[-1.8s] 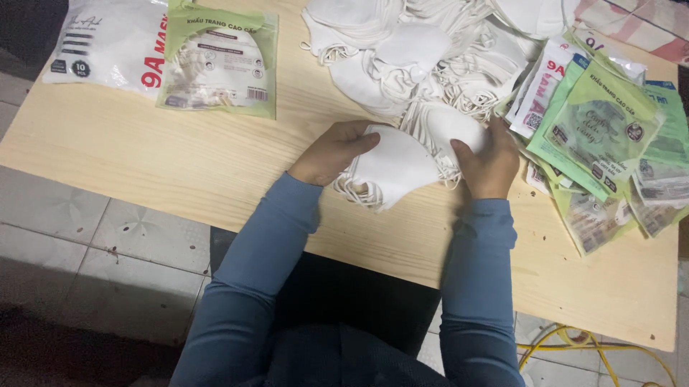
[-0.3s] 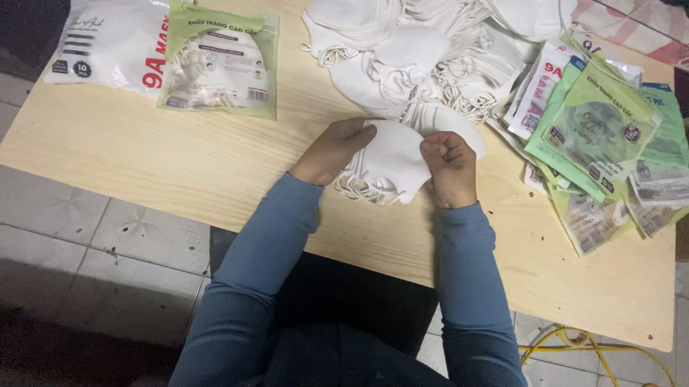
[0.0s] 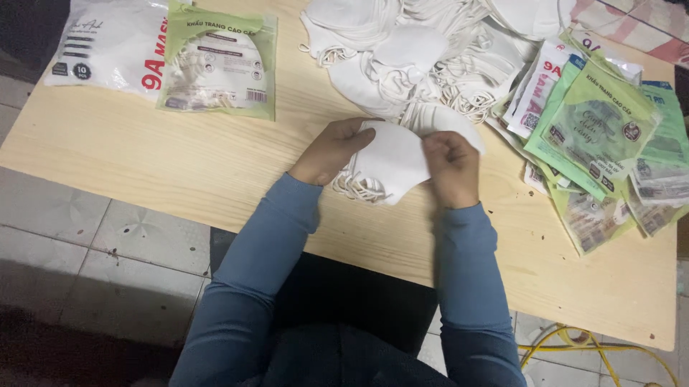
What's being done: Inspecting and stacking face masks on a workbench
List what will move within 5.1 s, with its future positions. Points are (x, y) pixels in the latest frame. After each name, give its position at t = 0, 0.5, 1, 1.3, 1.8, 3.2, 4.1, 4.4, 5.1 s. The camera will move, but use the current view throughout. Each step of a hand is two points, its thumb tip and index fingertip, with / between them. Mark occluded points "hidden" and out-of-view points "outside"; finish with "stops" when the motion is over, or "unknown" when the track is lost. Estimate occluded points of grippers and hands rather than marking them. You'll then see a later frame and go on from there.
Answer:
stack of white face masks: (384, 161) (388, 163) (386, 160) (372, 164) (381, 160) (371, 162) (386, 162) (388, 162) (370, 164)
white face mask: (454, 123) (450, 130) (483, 126) (409, 151) (391, 153) hidden hidden hidden hidden
white face mask: hidden hidden hidden hidden (453, 130) (407, 153) (393, 158) hidden hidden
white face mask: hidden hidden hidden hidden hidden hidden (442, 130) (446, 129) (417, 149)
left hand: (376, 131)/(386, 123) (377, 133)/(386, 125) (376, 126)/(384, 123) (373, 122)/(380, 118) (377, 129)/(383, 120) (370, 121)/(378, 120) (373, 130)/(378, 124) (373, 132)/(378, 124) (370, 129)/(372, 120)
right hand: (430, 139)/(429, 139) (450, 141)/(485, 118) (495, 131)/(513, 129) (411, 150)/(427, 136) (391, 152)/(406, 142) (427, 138)/(435, 136) (459, 132)/(475, 123) (448, 142)/(476, 119) (443, 139)/(447, 138)

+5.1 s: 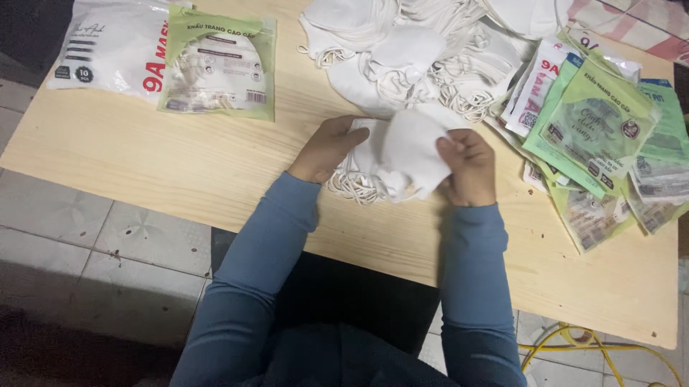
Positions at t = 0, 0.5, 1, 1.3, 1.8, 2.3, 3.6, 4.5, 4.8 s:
stack of white face masks: (369, 163) (380, 162) (387, 164) (386, 163) (372, 164) (378, 154) (375, 145) (379, 158) (388, 157)
white face mask: (416, 148) (388, 157) hidden hidden hidden hidden hidden hidden hidden
white face mask: hidden (441, 124) (441, 124) (440, 129) (415, 151) (385, 144) hidden hidden hidden
left hand: (369, 129)/(371, 120) (372, 117)/(378, 117) (373, 134)/(380, 122) (373, 135)/(380, 122) (374, 126)/(378, 119) (359, 124)/(358, 101) (342, 96)/(362, 112) (331, 93)/(351, 105) (369, 101)/(389, 130)
right hand: (441, 138)/(445, 138) (411, 144)/(416, 144) (443, 139)/(466, 120) (446, 143)/(469, 124) (436, 133)/(441, 131) (427, 156)/(424, 124) (369, 176)/(391, 150) (388, 167)/(393, 150) (407, 150)/(403, 135)

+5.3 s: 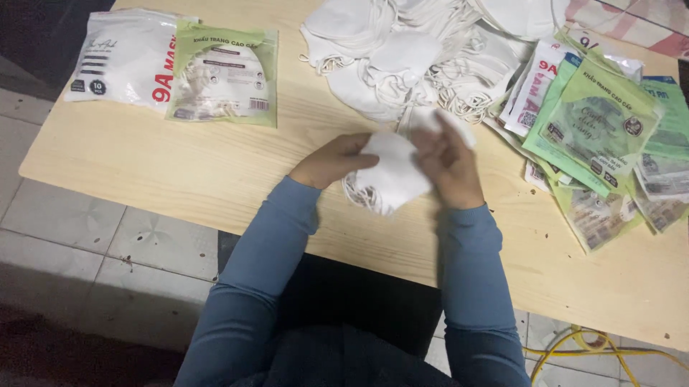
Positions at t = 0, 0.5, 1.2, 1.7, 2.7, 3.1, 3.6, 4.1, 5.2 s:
stack of white face masks: (389, 172) (374, 152) (360, 170) (362, 170) stops
left hand: (380, 159)/(390, 140) (351, 108)/(359, 91) (350, 110)/(369, 139) (349, 110)/(369, 135) (349, 106)/(371, 126) (350, 108)/(367, 126) stops
right hand: (416, 158)/(439, 113) (371, 168)/(390, 154) (378, 177)/(385, 147) (368, 182)/(374, 169) (383, 169)/(388, 139) (366, 181)/(373, 157) (366, 181)/(374, 149) (372, 175)/(374, 151) (381, 167)/(383, 140)

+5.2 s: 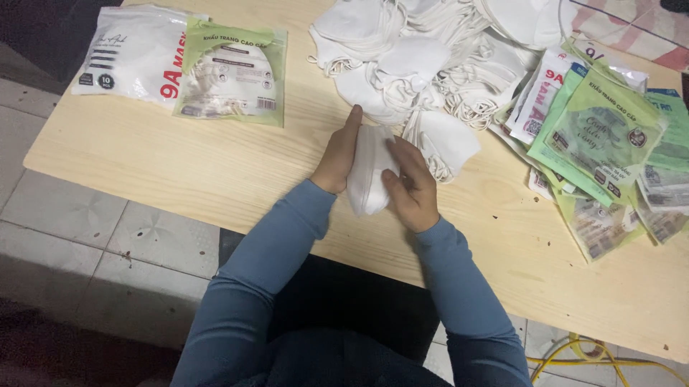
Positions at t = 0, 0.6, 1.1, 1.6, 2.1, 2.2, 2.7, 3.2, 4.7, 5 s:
stack of white face masks: (371, 169) (372, 169) (372, 169) (377, 164) (389, 171) (392, 169) (382, 166) (375, 169) (415, 193) (341, 208)
light green mask pouch: (602, 130) (602, 130) (602, 130) (602, 130) (602, 130) (602, 130) (586, 120) (555, 127) (255, 166) (279, 176)
left hand: (358, 107)/(371, 128) (361, 105)/(370, 124) (364, 103)/(373, 122) (363, 107)/(369, 122) (331, 84)/(325, 73) (393, 87)/(392, 59) (560, 152)/(577, 147) (555, 167)/(545, 159) (298, 179)/(291, 160) (320, 205)/(316, 187)
right hand: (387, 170)/(390, 144) (386, 170)/(392, 140) (386, 170)/(388, 148) (386, 167)/(401, 133) (400, 167)/(398, 144) (402, 164)/(402, 140) (419, 159)/(419, 135) (405, 169)/(407, 153) (418, 194)/(434, 177) (363, 196)/(358, 182)

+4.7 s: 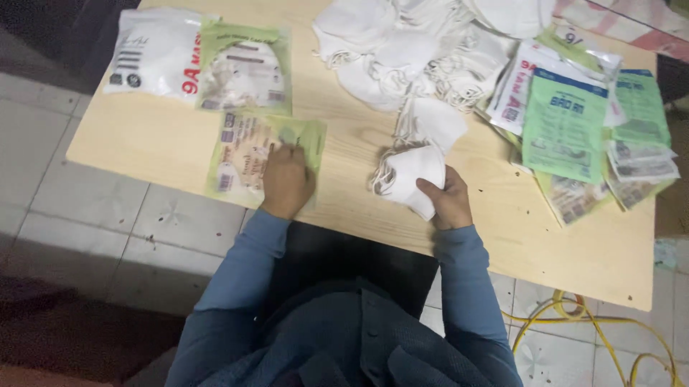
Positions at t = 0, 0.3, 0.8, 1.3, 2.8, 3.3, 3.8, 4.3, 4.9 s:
stack of white face masks: (412, 180) (353, 193) (331, 174) (339, 176) (223, 154) (150, 55) (185, 48) stops
light green mask pouch: (265, 159) (288, 168) (288, 171) (295, 177) (246, 149) (154, 49) (189, 40) stops
small stack of white face masks: hidden hidden hidden hidden hidden hidden (431, 120) (429, 118) (451, 113)
left hand: (306, 170)/(299, 153) (326, 193)/(322, 177) (323, 172)/(317, 162) (320, 188)/(317, 179) (228, 150)/(220, 151) (157, 71)/(107, 86) (388, 102)/(389, 94) (383, 107)/(384, 104) (390, 106)/(392, 106)
right hand: (415, 180)/(429, 166) (367, 183)/(362, 171) (334, 174)/(338, 154) (340, 176)/(339, 155) (354, 163)/(347, 150) (396, 156)/(395, 149) (433, 126)/(453, 100) (423, 126)/(446, 105) (455, 118)/(465, 112)

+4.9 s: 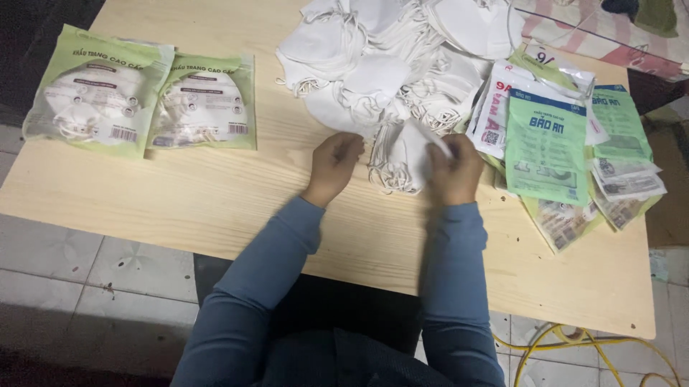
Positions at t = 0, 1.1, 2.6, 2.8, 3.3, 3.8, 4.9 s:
small stack of white face masks: (426, 142) (373, 183) (369, 181) (372, 179) (375, 181) (372, 183) (360, 184)
white face mask: hidden (406, 145) (381, 177) (377, 175) hidden hidden hidden
white face mask: hidden hidden hidden hidden (404, 141) (404, 142) (387, 171)
left hand: (358, 140)/(361, 139) (359, 152)/(367, 152) (362, 143)/(373, 140) (361, 144)/(370, 142) stops
right hand: (431, 147)/(440, 141) (395, 160)/(428, 123) (391, 155)/(398, 151) (390, 154)/(395, 151) (404, 145)/(425, 124) (401, 153)/(425, 125) (392, 154)/(403, 145)

